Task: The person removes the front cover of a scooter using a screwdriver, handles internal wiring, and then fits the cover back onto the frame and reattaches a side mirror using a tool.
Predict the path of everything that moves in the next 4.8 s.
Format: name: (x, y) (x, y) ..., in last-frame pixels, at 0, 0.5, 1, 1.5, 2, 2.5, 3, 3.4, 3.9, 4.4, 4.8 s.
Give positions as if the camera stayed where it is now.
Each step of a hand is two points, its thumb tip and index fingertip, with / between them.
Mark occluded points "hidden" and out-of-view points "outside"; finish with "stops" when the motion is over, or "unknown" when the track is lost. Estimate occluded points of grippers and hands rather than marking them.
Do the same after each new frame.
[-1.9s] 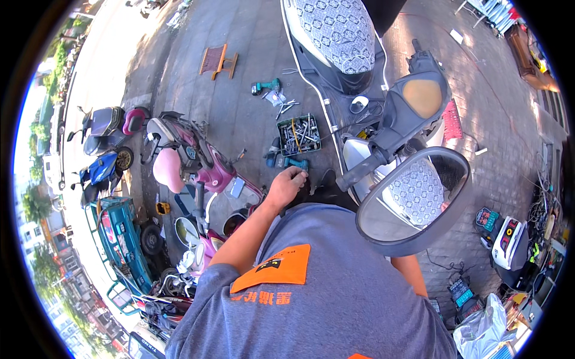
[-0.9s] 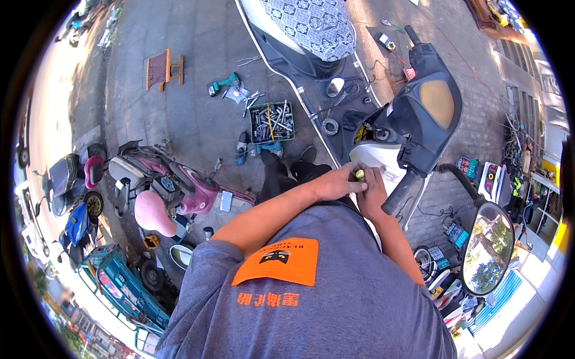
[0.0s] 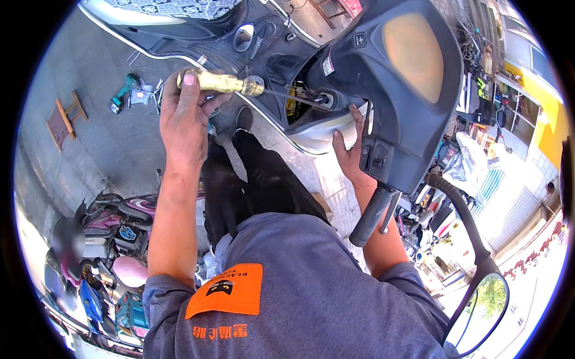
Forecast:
yellow-handled screwdriver: (247, 87) (271, 88) (275, 82) (291, 57) (295, 53) stops
left hand: (188, 75)/(202, 70) (224, 69)/(235, 66) (221, 66)/(235, 61) (260, 26)/(265, 28) (267, 20)/(272, 21) (273, 21)/(275, 22) (267, 19)/(269, 23) (272, 18)/(273, 22) (270, 23)/(274, 22) (271, 20)/(272, 22) (267, 23)/(270, 23)
right hand: (341, 131)/(357, 105) (357, 119)/(354, 100) (358, 122)/(349, 102) (356, 127)/(354, 110) stops

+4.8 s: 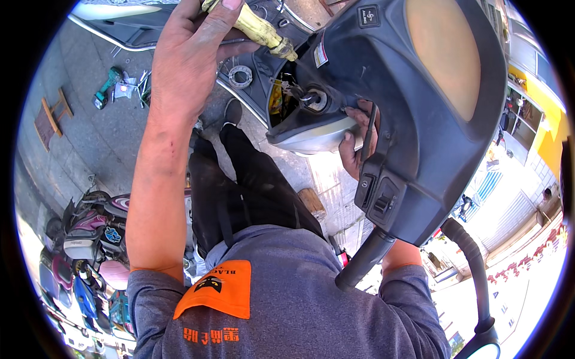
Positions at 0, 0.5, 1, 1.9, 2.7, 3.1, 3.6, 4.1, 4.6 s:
yellow-handled screwdriver: (275, 42) (277, 42) (276, 41) (278, 41) (306, 35) (312, 42) (312, 40) (310, 41) (317, 45)

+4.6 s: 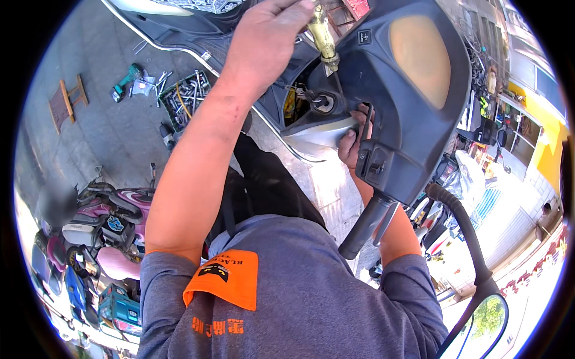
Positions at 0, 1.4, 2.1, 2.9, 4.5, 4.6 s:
yellow-handled screwdriver: (329, 56) (327, 51) (323, 52) (324, 54) (263, 280) (269, 288)
left hand: outside (319, 8)/outside (315, 11)/outside (319, 11)/(313, 2) (267, 282)/(259, 275) (270, 288)/(265, 283)
right hand: (350, 127)/(354, 111) (352, 126)/(356, 108) (361, 124)/(356, 109) (354, 127)/(355, 110) (343, 102)/(356, 81) (345, 97)/(360, 80)

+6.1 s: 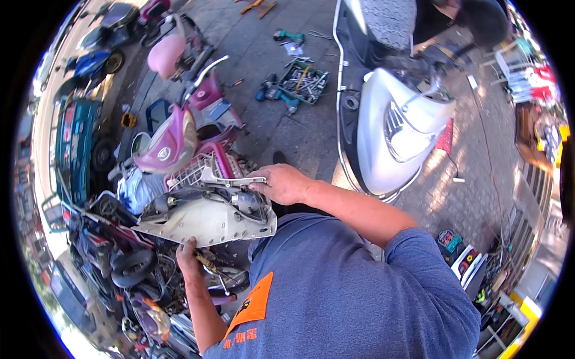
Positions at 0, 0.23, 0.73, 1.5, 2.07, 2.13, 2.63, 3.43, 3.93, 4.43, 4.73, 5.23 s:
yellow-handled screwdriver: (207, 263) (245, 249) (355, 223) (424, 207) (456, 212) (457, 208) (461, 187) hidden hidden (448, 137) (436, 136) (441, 137)
white scooter handlebar front cover: (211, 215) (283, 202) (412, 197) (459, 174) (480, 170) (478, 166) (465, 141) (467, 138) (470, 138) stops
left hand: (191, 238)/(196, 234) (240, 217)/(242, 218) (376, 192)/(371, 196) (433, 174)/(429, 176) (458, 181)/(455, 184) (458, 178)/(455, 181) (458, 155)/(456, 162) (470, 154)/(468, 166) (485, 150)/(482, 160) (434, 94)/(431, 100) (425, 100)/(423, 103) (431, 103)/(432, 105)
right hand: (253, 188)/(251, 180) (338, 192)/(335, 183) (439, 199)/(433, 194) (476, 172)/(470, 166) (491, 154)/(486, 146) (487, 150)/(483, 139) (459, 120)/(455, 103) (452, 115)/(444, 101) (443, 115)/(433, 107) (448, 113)/(441, 104) (449, 113)/(443, 100) (449, 121)/(442, 113)

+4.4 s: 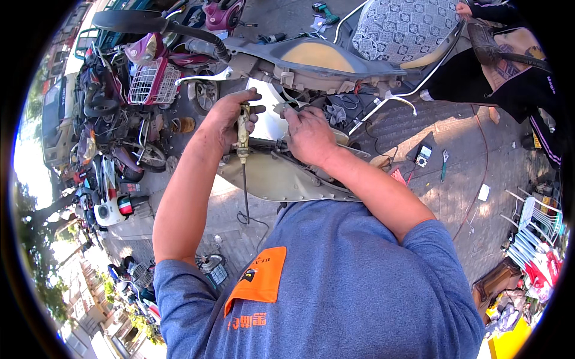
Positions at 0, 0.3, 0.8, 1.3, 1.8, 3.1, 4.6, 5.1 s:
yellow-handled screwdriver: (243, 144) (258, 142) (263, 147) (264, 147) (267, 146) hidden (242, 161) (250, 165)
white scooter handlebar front cover: (280, 175) (280, 175) (280, 175) (280, 175) (280, 175) (280, 175) (311, 138) (315, 128)
left hand: (252, 91)/(260, 98) (275, 100)/(278, 105) (283, 109)/(288, 113) (285, 107)/(286, 107) (289, 106)/(289, 104) (229, 118)/(230, 110) (221, 106)/(220, 103) (239, 110)/(227, 108)
right hand: (294, 132)/(288, 115) (293, 131)/(294, 112) (279, 137)/(287, 126) (285, 130)/(295, 130) (286, 120)/(290, 132) (291, 115)/(293, 130) (411, 143)/(384, 125) (404, 118)/(386, 114)

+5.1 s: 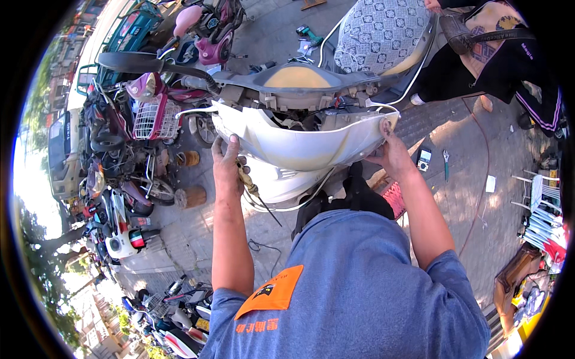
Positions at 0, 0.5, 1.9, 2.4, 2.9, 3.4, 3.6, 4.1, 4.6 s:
yellow-handled screwdriver: (250, 186) (249, 171) (270, 186) (286, 187) (303, 183) (295, 178) (278, 170) (256, 167) (244, 167)
white scooter handlebar front cover: (301, 144) (291, 125) (292, 119) (296, 122) (294, 127) (295, 117) (281, 121) (260, 108) (252, 118)
dark scooter handlebar with tan dashboard: (296, 83) (296, 83) (296, 83) (298, 84) (295, 83) (292, 79) (292, 82) (281, 84) (276, 68)
left hand: (234, 136)/(224, 135) (234, 125)/(223, 126) (262, 139)/(261, 141) (287, 144)/(275, 144) (278, 147)/(284, 147) (258, 135)/(277, 139) (245, 126)/(263, 129) (247, 118)/(249, 116) (242, 125)/(240, 118)
right hand: (385, 121)/(372, 122) (373, 94)/(361, 103) (369, 99)/(363, 99) (365, 97)/(358, 102) (382, 96)/(385, 95) (383, 101)/(389, 105) (369, 145)/(382, 145) (332, 169)/(345, 150) (296, 92)/(295, 73)

